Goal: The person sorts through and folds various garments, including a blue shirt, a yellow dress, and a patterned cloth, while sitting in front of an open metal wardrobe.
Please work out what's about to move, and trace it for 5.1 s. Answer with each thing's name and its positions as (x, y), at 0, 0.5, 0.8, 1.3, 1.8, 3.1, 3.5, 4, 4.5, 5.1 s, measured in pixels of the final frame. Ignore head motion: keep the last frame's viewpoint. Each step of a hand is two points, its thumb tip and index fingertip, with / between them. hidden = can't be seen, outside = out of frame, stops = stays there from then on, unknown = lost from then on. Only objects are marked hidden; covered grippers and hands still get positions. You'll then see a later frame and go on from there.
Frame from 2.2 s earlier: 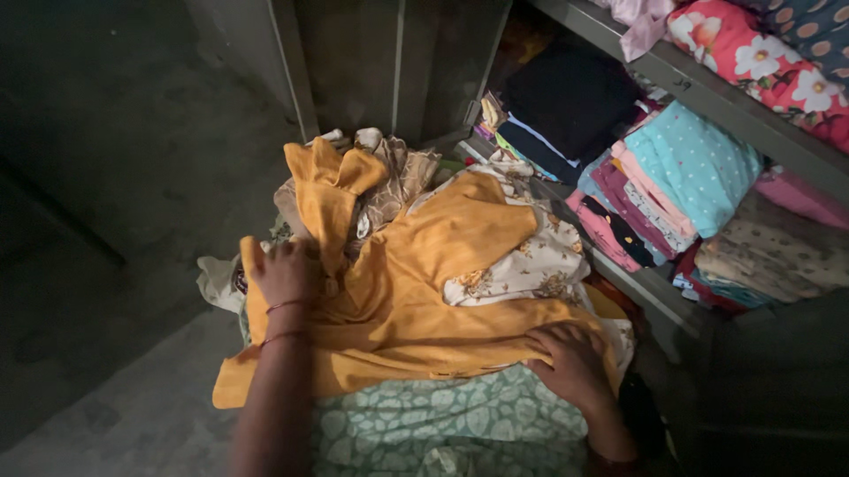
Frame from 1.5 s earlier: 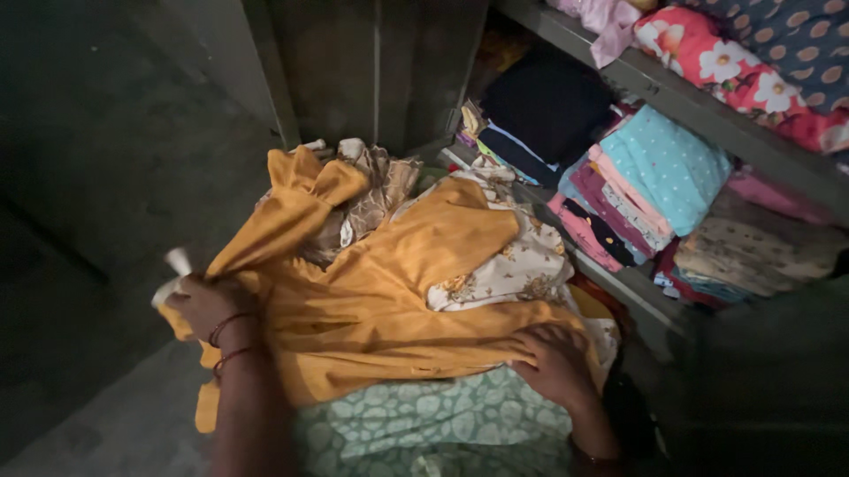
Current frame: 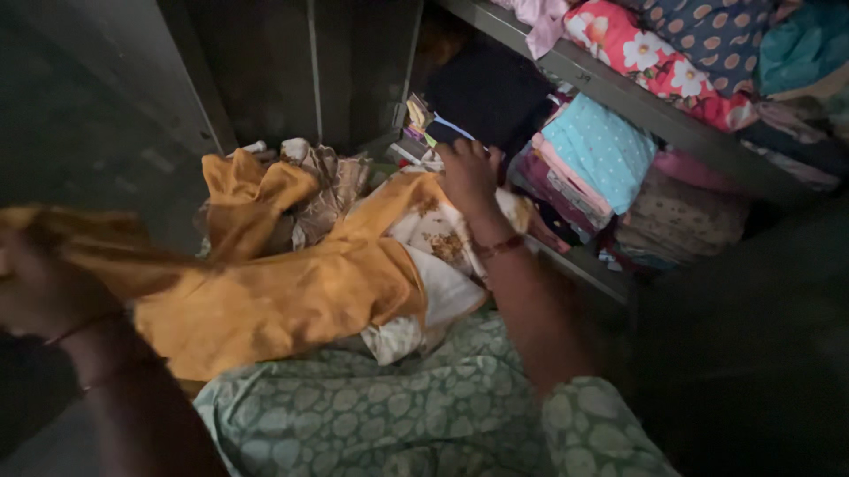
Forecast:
mustard dress with white floral panels: (312, 289) (342, 277) (347, 273) (343, 275) (341, 276) (334, 279) (342, 272) (336, 272) (334, 265) (341, 265)
left hand: (81, 240)/(81, 222) (315, 272)/(269, 250) (313, 267)/(265, 247) (314, 271)/(264, 249) (317, 274)/(269, 252) (309, 276)/(272, 260) (312, 275)/(277, 255) (311, 273)/(277, 252) (313, 269)/(284, 249) (315, 269)/(284, 248)
right hand: (439, 180)/(438, 160) (441, 254)/(454, 253) (474, 218)/(482, 208) (421, 275)/(415, 247) (484, 209)/(492, 199) (452, 229)/(462, 211) (442, 207)/(446, 186) (444, 181)/(439, 166) (429, 215)/(433, 206) (467, 155)/(464, 146)

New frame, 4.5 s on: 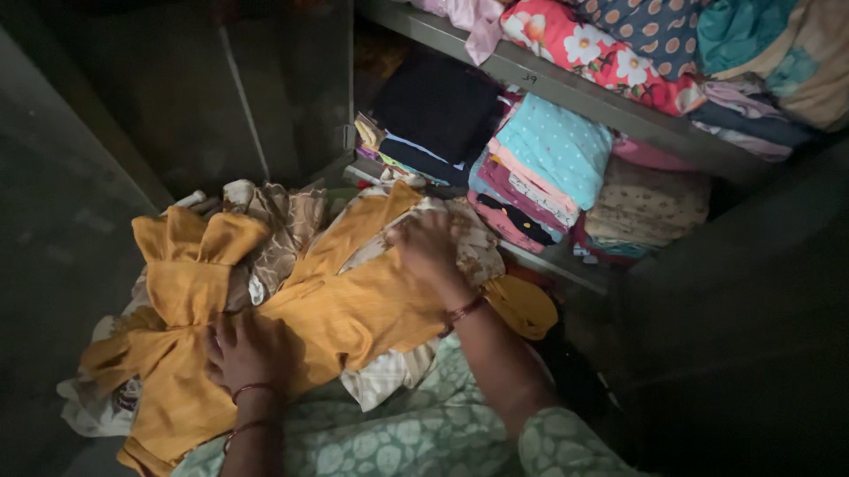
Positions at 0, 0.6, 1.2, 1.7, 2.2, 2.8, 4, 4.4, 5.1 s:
mustard dress with white floral panels: (305, 315) (314, 313) (313, 316) (308, 329) (314, 330) (315, 325) (328, 317) (316, 332) (291, 338)
left hand: (283, 324)/(250, 308) (286, 323)/(250, 306) (288, 327)/(252, 310) (215, 333)/(192, 328) (193, 339)/(171, 351) (207, 316)/(183, 303) (181, 309)/(178, 304) (182, 302)/(144, 286) (163, 410)/(167, 407)
right hand: (397, 248)/(400, 237) (427, 180)/(423, 172) (418, 234)/(418, 208) (366, 281)/(358, 253) (365, 282)/(357, 254) (365, 281)/(356, 254) (364, 284)/(355, 257) (287, 321)/(270, 269) (341, 312)/(323, 319)

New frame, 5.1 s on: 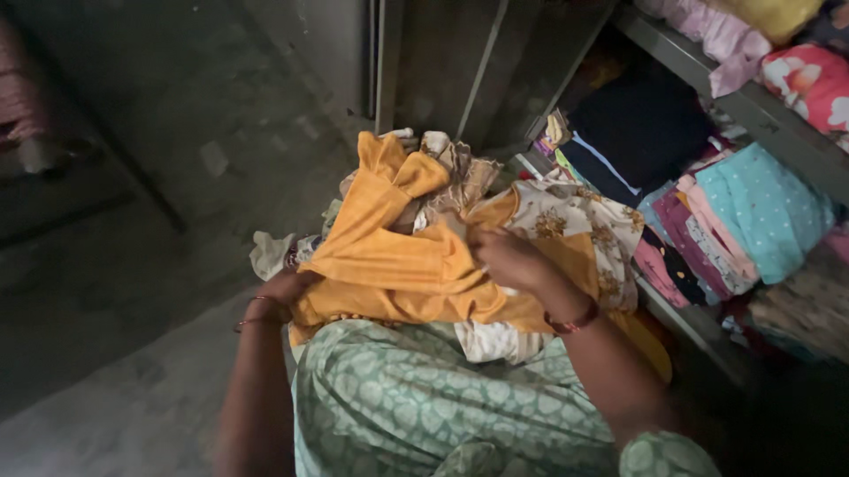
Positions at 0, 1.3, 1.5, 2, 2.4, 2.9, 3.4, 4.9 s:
mustard dress with white floral panels: (431, 268) (428, 274) (426, 268) (443, 267) (450, 268) (450, 276) (444, 274) (444, 284)
left hand: (320, 273)/(319, 273) (321, 289)/(323, 267) (308, 275)/(302, 260) (299, 271)/(301, 268) (290, 277)/(297, 256) (279, 313)/(279, 294) (275, 320)/(273, 299) (272, 325)/(270, 307)
right hand: (487, 266)/(467, 265) (383, 208)/(380, 204) (439, 200)/(441, 198) (448, 316)/(451, 277) (498, 275)/(495, 257) (400, 345)/(391, 331) (516, 272)/(511, 262) (460, 301)/(458, 295)

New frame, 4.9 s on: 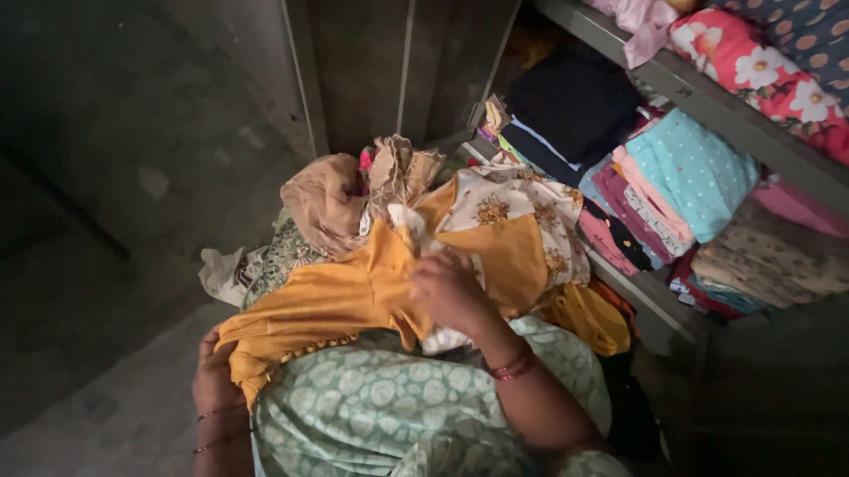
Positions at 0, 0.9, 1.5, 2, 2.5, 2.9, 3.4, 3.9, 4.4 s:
mustard dress with white floral panels: (402, 278) (410, 276) (409, 277) (466, 253) (480, 242) (480, 232) (432, 229) (459, 255) (457, 253)
left hand: (231, 344)/(226, 326) (226, 342)/(219, 321) (232, 335)/(226, 313) (402, 263)/(402, 228) (387, 285)/(382, 266) (450, 298)/(394, 252) (363, 278)/(320, 256) (396, 311)/(395, 261) (395, 252)/(397, 236)
right hand: (417, 293)/(414, 287) (448, 236)/(471, 206) (419, 262)/(426, 229) (441, 257)/(434, 245) (503, 226)/(494, 217) (477, 239)/(459, 226) (404, 253)/(395, 232) (508, 238)/(505, 230) (514, 251)/(518, 251)

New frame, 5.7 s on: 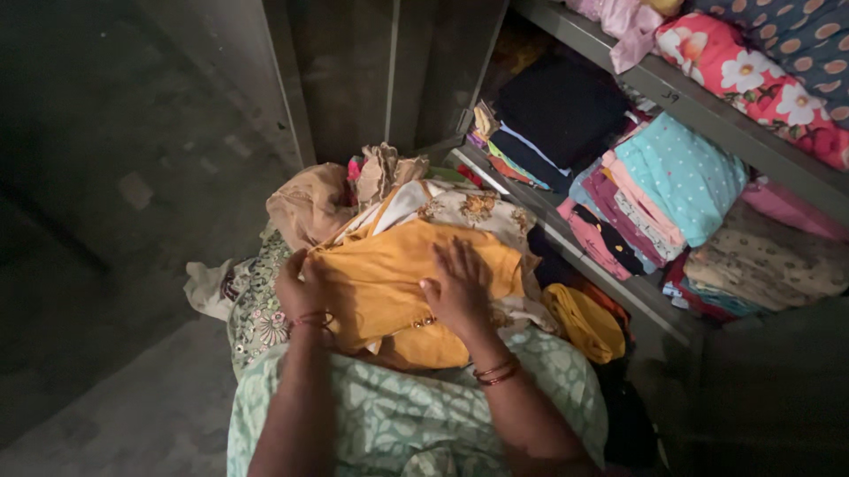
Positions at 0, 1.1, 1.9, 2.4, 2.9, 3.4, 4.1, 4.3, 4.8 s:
mustard dress with white floral panels: (411, 276) (414, 273) (402, 291) (405, 290) (433, 280) stops
left hand: (319, 259)/(305, 248) (324, 249)/(322, 247) (338, 256)/(310, 253) (336, 255)/(312, 254) (382, 275)/(373, 250) (396, 279)/(363, 242) (421, 303)/(410, 258) stops
right hand: (426, 280)/(439, 241) (361, 363)/(359, 359) (398, 296)/(406, 258) (398, 294)/(408, 256) (402, 292)/(408, 255) (439, 269)/(458, 241) (437, 268)/(457, 237) (443, 258)/(460, 227) (439, 244)/(445, 240)

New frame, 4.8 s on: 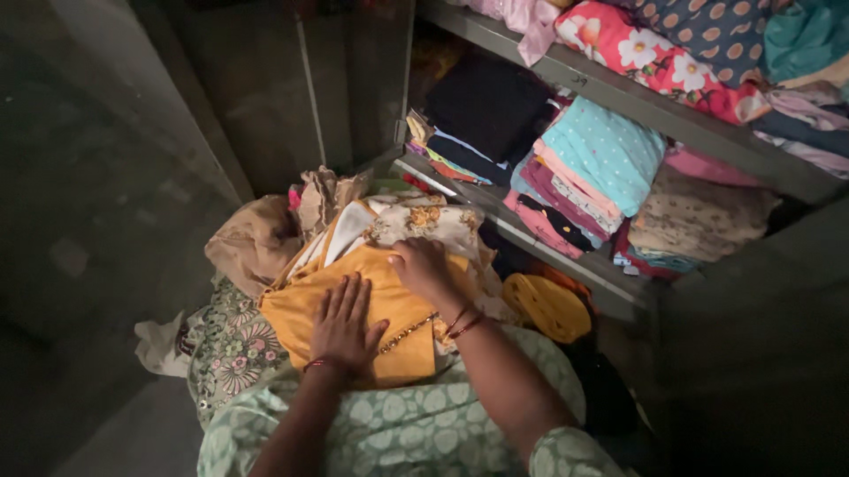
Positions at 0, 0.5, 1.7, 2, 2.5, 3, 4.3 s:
folded bright yellow garment: (548, 307) (548, 307) (432, 240) (410, 256) (409, 258) (411, 260) (306, 261)
left hand: (384, 323)/(364, 278) (378, 325)/(359, 278) (379, 325)/(360, 283) (379, 323)/(359, 284) (377, 323)/(361, 287) (416, 325)/(421, 294) (349, 296)/(319, 266)
right hand: (389, 258)/(395, 254) (444, 239)/(453, 232) (407, 290)/(426, 239) (384, 314)/(402, 260) (414, 289)/(413, 257) (456, 269)/(458, 232) (376, 273)/(375, 254)

